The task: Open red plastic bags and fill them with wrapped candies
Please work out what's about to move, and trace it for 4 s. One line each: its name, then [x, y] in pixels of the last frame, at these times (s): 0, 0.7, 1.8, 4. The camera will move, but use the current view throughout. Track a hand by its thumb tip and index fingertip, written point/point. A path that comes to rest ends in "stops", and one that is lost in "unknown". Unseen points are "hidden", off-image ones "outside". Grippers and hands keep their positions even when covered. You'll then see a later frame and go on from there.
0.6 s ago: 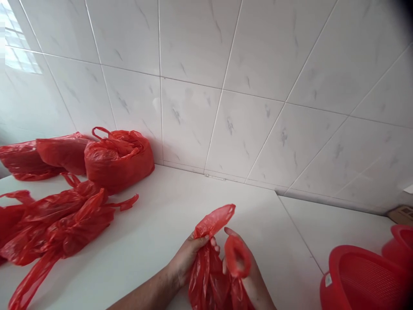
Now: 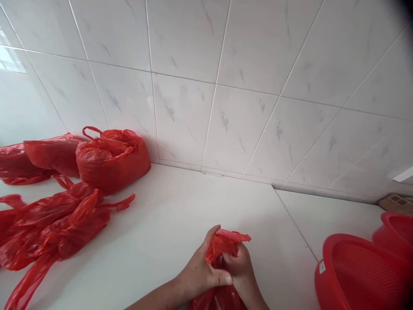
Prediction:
red plastic bag: [219, 280] [214, 283] [231, 279] [53, 209]
left hand: [229, 272]/[220, 227] [214, 238]/[218, 235] [219, 266]/[232, 267] [98, 215]/[97, 194]
right hand: [217, 250]/[221, 253] [219, 249]/[217, 245] [251, 231]/[249, 225] [250, 232]/[249, 227]

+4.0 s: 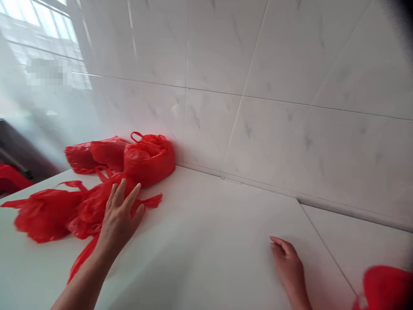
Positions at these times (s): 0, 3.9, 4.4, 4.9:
red bag stuffed with bags: [149, 160] [224, 200] [228, 198] [206, 178]
red plastic bag: hidden hidden [252, 259] [290, 286]
red plastic bag: hidden hidden [285, 218] [303, 239]
left hand: [139, 203]/[140, 186] [201, 214]/[208, 196] [197, 206]/[206, 196] [187, 186]/[188, 174]
right hand: [271, 243]/[270, 239] [246, 206]/[242, 189] [278, 223]/[274, 213] [317, 258]/[294, 255]

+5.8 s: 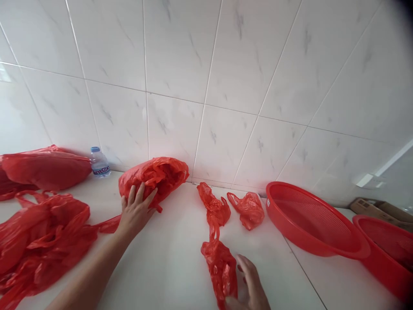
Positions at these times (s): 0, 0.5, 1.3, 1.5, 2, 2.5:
red plastic bag: [221, 267] [220, 250] [216, 230] [210, 230] [219, 260] hidden
left hand: [153, 207]/[156, 190] [191, 237]/[195, 218] [177, 223]/[176, 219] [179, 225]/[181, 220] outside/[222, 296] outside/[225, 282]
right hand: [233, 293]/[236, 259] [230, 265]/[227, 246] [267, 254]/[265, 247] [261, 253]/[259, 242] [228, 259]/[224, 269] unknown

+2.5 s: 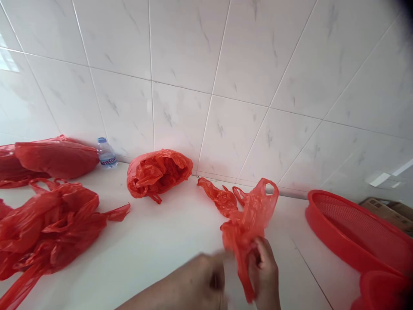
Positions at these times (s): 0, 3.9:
left hand: [226, 300]/[230, 273] [190, 231]/[194, 228]

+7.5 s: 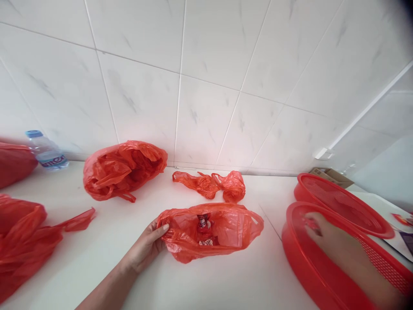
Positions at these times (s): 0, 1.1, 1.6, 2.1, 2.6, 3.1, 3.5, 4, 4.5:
red plastic bag: [210, 231] [206, 230] [202, 229] [205, 231] [207, 229] [216, 223] [210, 258] stops
handful of wrapped candies: hidden [210, 223] [210, 223] [210, 223] [210, 223] [212, 235] [215, 251] [220, 254] [218, 254]
left hand: [170, 225]/[176, 219] [171, 224]/[177, 217] [172, 225]/[175, 217] [172, 225]/[176, 219] [172, 217]/[175, 211] [148, 193]/[148, 195] [194, 211]/[188, 191] [214, 233]/[213, 228] [200, 225]/[203, 228]

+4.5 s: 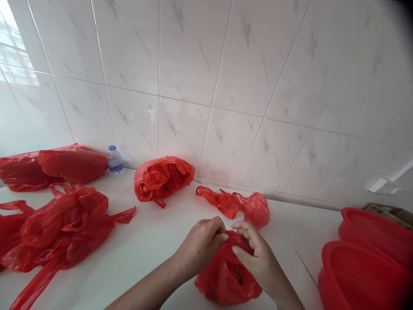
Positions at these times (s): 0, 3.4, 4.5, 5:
red plastic bag: [227, 274] [100, 203] [108, 201] [108, 201]
red plastic bag: [256, 209] [256, 209] [256, 206] [239, 223]
left hand: [221, 237]/[223, 241] [112, 215]/[122, 206] [197, 245]/[207, 240] [199, 239]/[203, 234]
right hand: [237, 244]/[231, 230] [220, 274]/[213, 261] [254, 219]/[263, 208] unknown

